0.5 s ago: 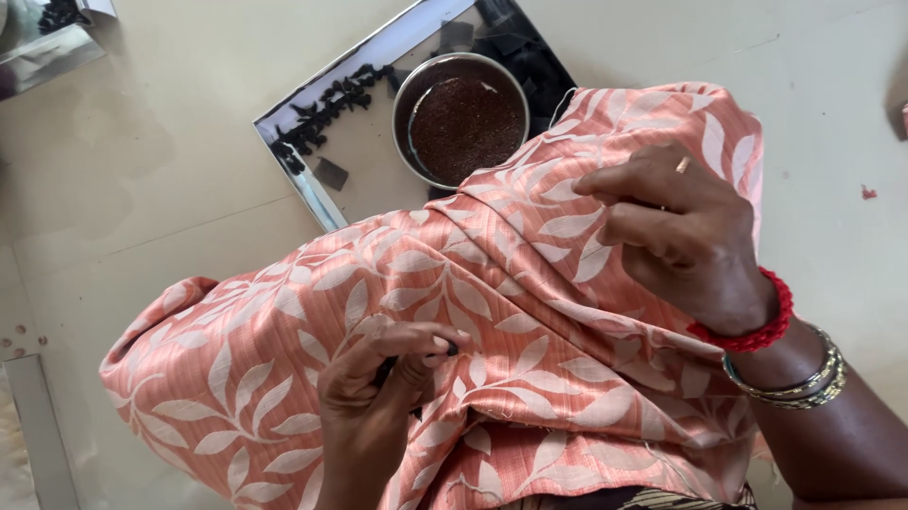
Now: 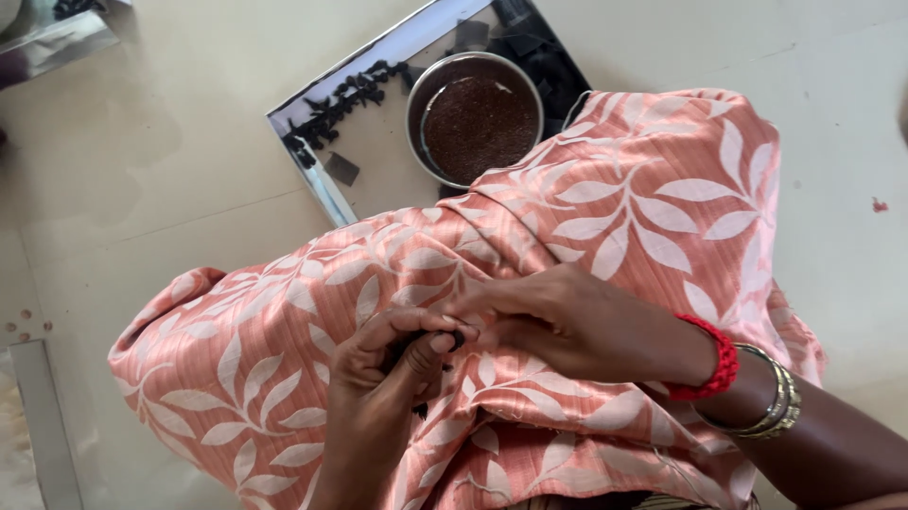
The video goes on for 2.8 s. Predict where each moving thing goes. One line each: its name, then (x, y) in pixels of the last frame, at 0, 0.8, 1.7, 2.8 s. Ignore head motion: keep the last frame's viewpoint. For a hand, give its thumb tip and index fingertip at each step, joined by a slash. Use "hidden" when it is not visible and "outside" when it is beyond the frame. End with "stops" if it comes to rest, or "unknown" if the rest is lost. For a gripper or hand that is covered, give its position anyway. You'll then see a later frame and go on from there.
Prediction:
black fabric flower garland: (430, 354) (442, 380) (409, 353) (382, 337)
left hand: (441, 337)/(451, 331) (437, 354)/(475, 345) (426, 314)/(431, 312) (390, 299)/(400, 284)
right hand: (494, 344)/(454, 309) (511, 309)/(485, 306) (342, 142)/(334, 142) (417, 279)/(405, 275)

